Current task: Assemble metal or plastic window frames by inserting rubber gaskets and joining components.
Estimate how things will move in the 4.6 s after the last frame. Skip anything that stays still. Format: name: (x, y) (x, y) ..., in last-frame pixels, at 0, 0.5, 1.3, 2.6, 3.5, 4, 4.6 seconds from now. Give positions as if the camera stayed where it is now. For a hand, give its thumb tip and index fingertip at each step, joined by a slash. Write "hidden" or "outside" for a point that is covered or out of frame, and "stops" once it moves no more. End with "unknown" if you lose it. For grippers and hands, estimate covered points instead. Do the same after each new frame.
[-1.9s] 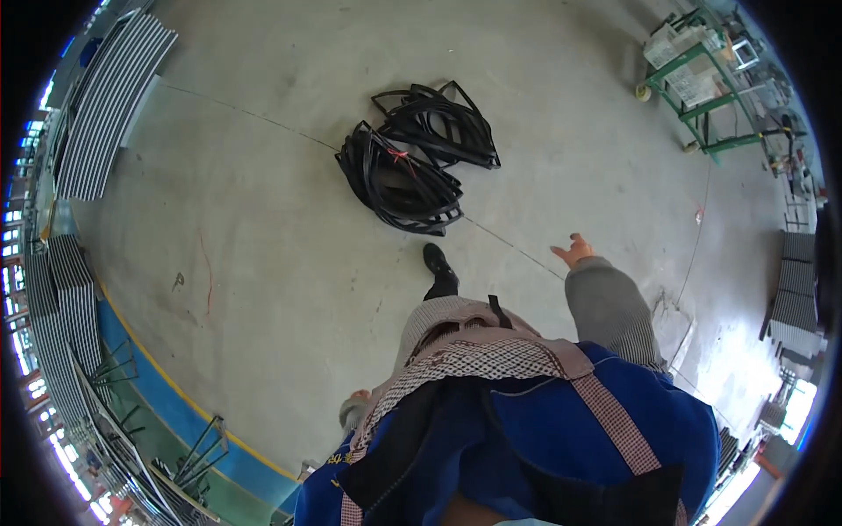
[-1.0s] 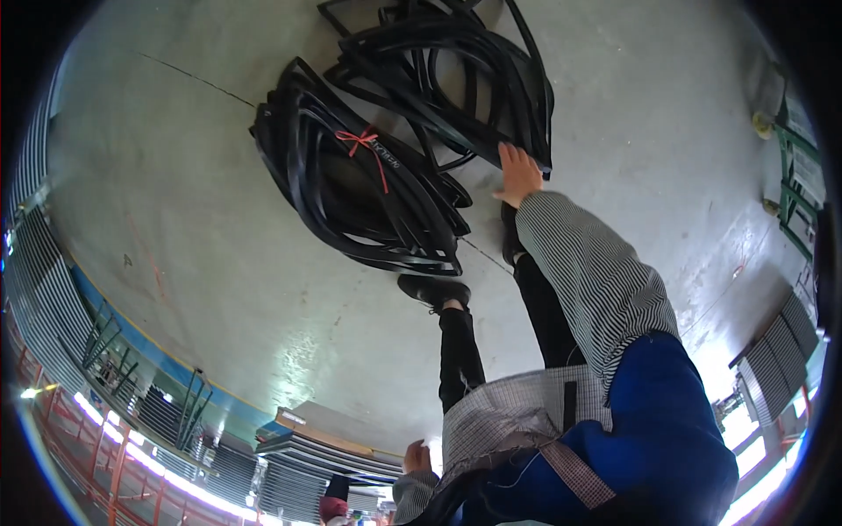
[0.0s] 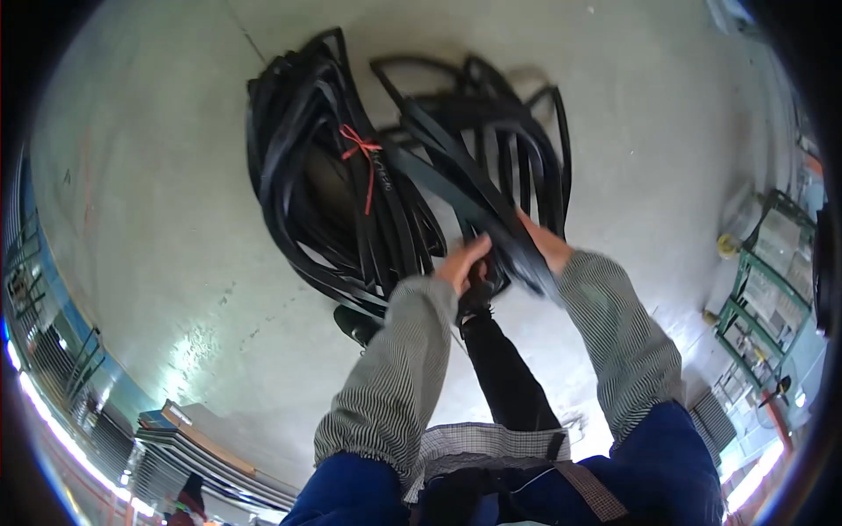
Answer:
loose bundle of black rubber gaskets: (489, 171) outside hidden (101, 488) (104, 498) (92, 475) (89, 478)
single black rubber gasket loop: (474, 256) (429, 421) outside (151, 509) (134, 518) (114, 500) (106, 492)
left hand: (478, 242)/(479, 244) (545, 483)/(554, 455) outside (164, 521)/(159, 517) outside/(140, 525) (121, 510)/(118, 508) (111, 500)/(108, 498)
right hand: (505, 207)/(482, 222) (234, 480)/(272, 450) unknown

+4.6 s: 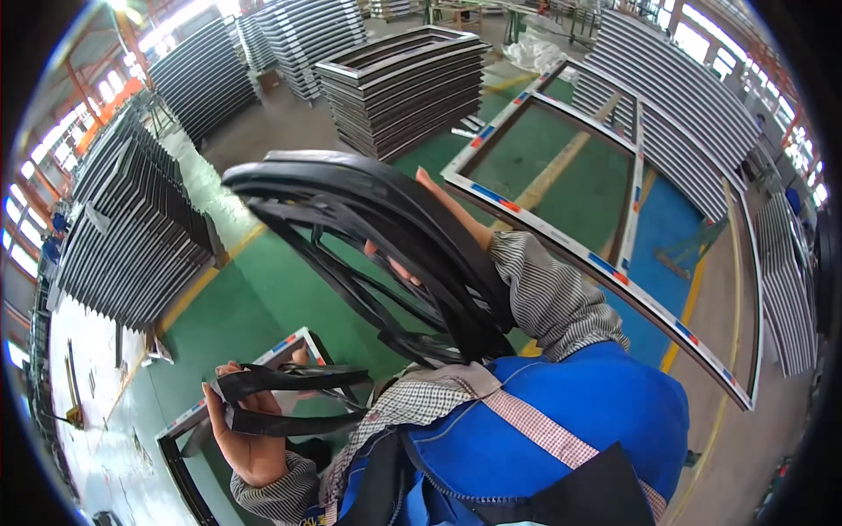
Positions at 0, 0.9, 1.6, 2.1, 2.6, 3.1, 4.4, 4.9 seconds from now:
loose bundle of black rubber gaskets: (388, 243) (344, 143) (280, 95) (280, 95) hidden hidden hidden hidden
single black rubber gasket loop: (289, 398) (212, 186) (257, 112) (358, 32) outside (511, 34) (518, 63) (491, 62)
left hand: (204, 391)/(218, 372) (162, 183)/(171, 174) (246, 101)/(255, 101) (336, 32)/(346, 32) outside/(427, 3) (536, 56)/(546, 60) (569, 82)/(573, 84) (576, 57)/(585, 49)
right hand: (424, 167)/(361, 212) (348, 102)/(332, 115) (261, 108)/(266, 109) (401, 13)/(399, 23) outside outside outside outside

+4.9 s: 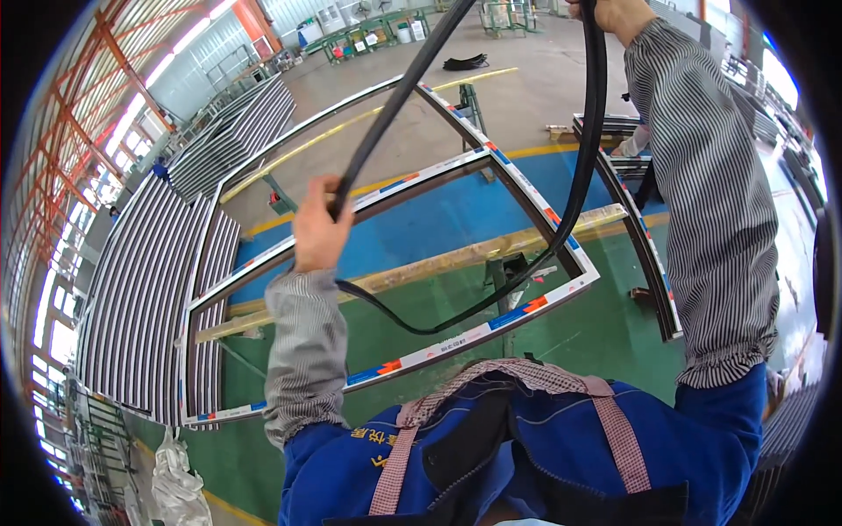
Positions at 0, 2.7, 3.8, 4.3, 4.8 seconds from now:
single black rubber gasket loop: (513, 276) (467, 191) (509, 267) (543, 270) (445, 230)
right hand: outside outside (542, 233)/(540, 244) stops

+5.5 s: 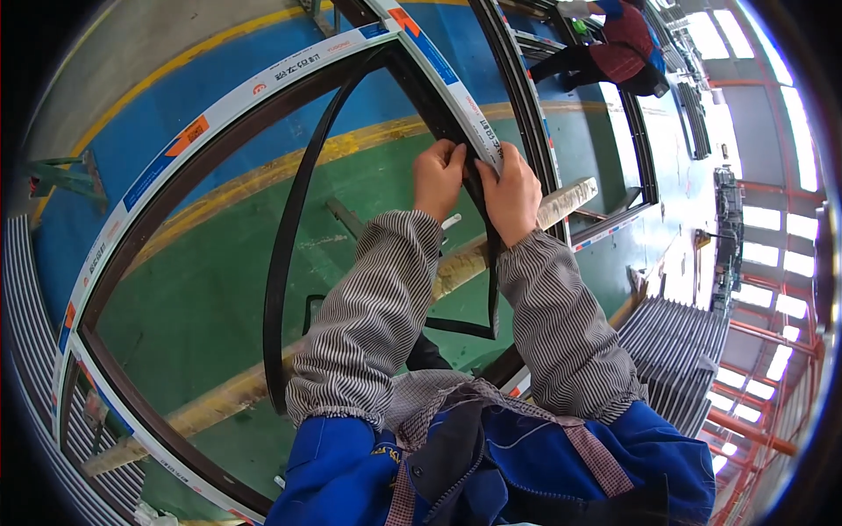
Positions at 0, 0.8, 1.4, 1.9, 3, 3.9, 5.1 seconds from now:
single black rubber gasket loop: (286, 243) (292, 258) (283, 250) (301, 256) (304, 242) (279, 154) (220, 153)
left hand: (463, 144)/(464, 158) (456, 137)/(445, 141) (336, 97)/(329, 94) (349, 91)/(346, 95) (357, 79)/(354, 82) (280, 175)/(238, 145) (213, 206)/(180, 159)
right hand: (478, 162)/(502, 145) (465, 150)/(488, 126) (450, 123)/(473, 99) (423, 88)/(454, 64) (409, 45)/(430, 36) (271, 139)/(263, 152) (264, 111)/(270, 118)

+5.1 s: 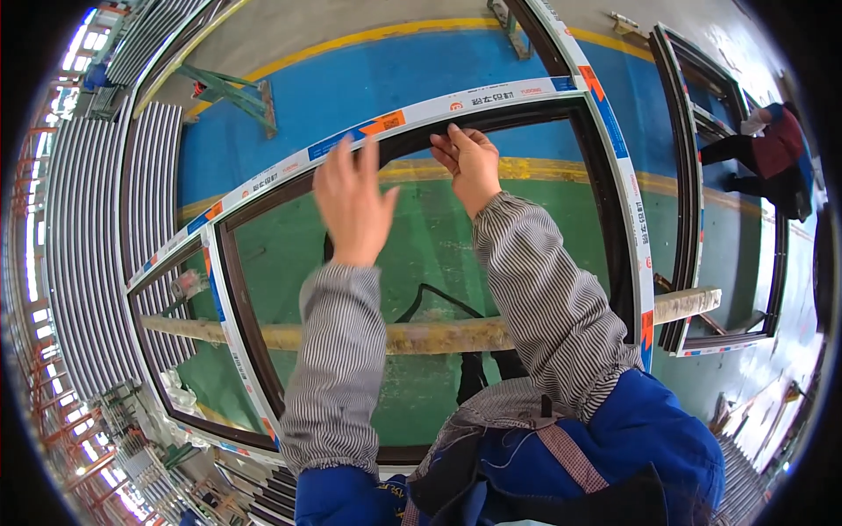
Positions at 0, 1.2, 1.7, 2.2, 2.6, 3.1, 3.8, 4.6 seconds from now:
single black rubber gasket loop: (401, 147) (363, 177) (350, 304) (203, 276) (241, 229) (236, 231) (240, 237) (234, 227)
left hand: (383, 189)/(365, 141) (359, 201)/(319, 170) (378, 330)/(367, 323) (204, 282)/(228, 290) (249, 240)/(265, 244) (239, 233)/(254, 227) (243, 246)/(242, 232) (238, 237)/(234, 224)
right hand: (449, 125)/(453, 133) (461, 151)/(455, 110) (476, 344)/(472, 324) (381, 385)/(372, 366) (324, 228)/(307, 196) (304, 195)/(294, 186) (244, 207)/(230, 192) (235, 211)/(225, 196)

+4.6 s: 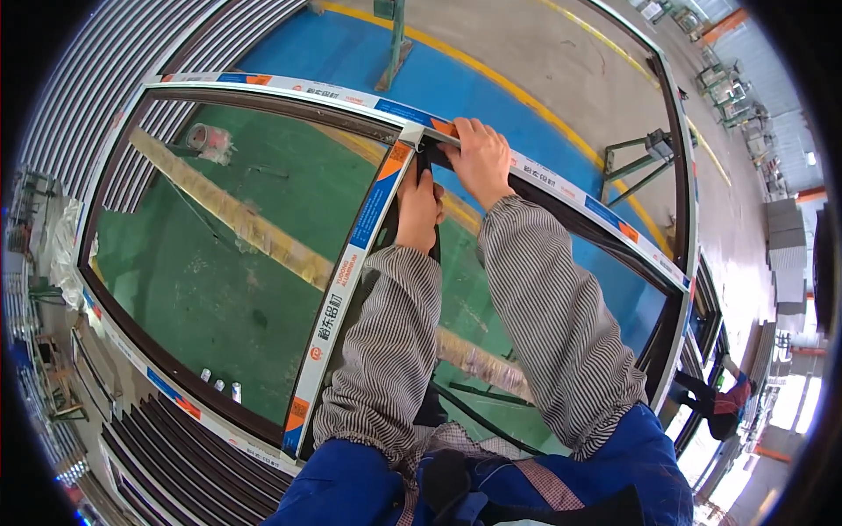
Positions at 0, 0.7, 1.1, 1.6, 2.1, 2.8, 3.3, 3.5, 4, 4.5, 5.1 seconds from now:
single black rubber gasket loop: (425, 158) (439, 260) (397, 332) (343, 416) (324, 453) (357, 456) (361, 457) (370, 458) (374, 458) (365, 461) (420, 472)
left hand: (428, 172)/(419, 153) (422, 165)/(422, 159) (397, 338)/(404, 332) (355, 344)/(356, 343) (347, 359)/(347, 329) (328, 451)/(332, 442) (324, 442)/(331, 442) (343, 453)/(346, 447) (349, 454)/(347, 447) (348, 477)/(354, 464) (394, 487)/(401, 476)
right hand: (443, 147)/(455, 127) (436, 278)/(434, 266) (407, 254)/(387, 270) (403, 451)/(396, 428) (410, 463)/(403, 453) (406, 465)/(404, 458) (402, 471)/(402, 464) (403, 469)/(403, 462) (401, 471)/(402, 464) (374, 484)/(379, 474) (430, 498)/(435, 485)

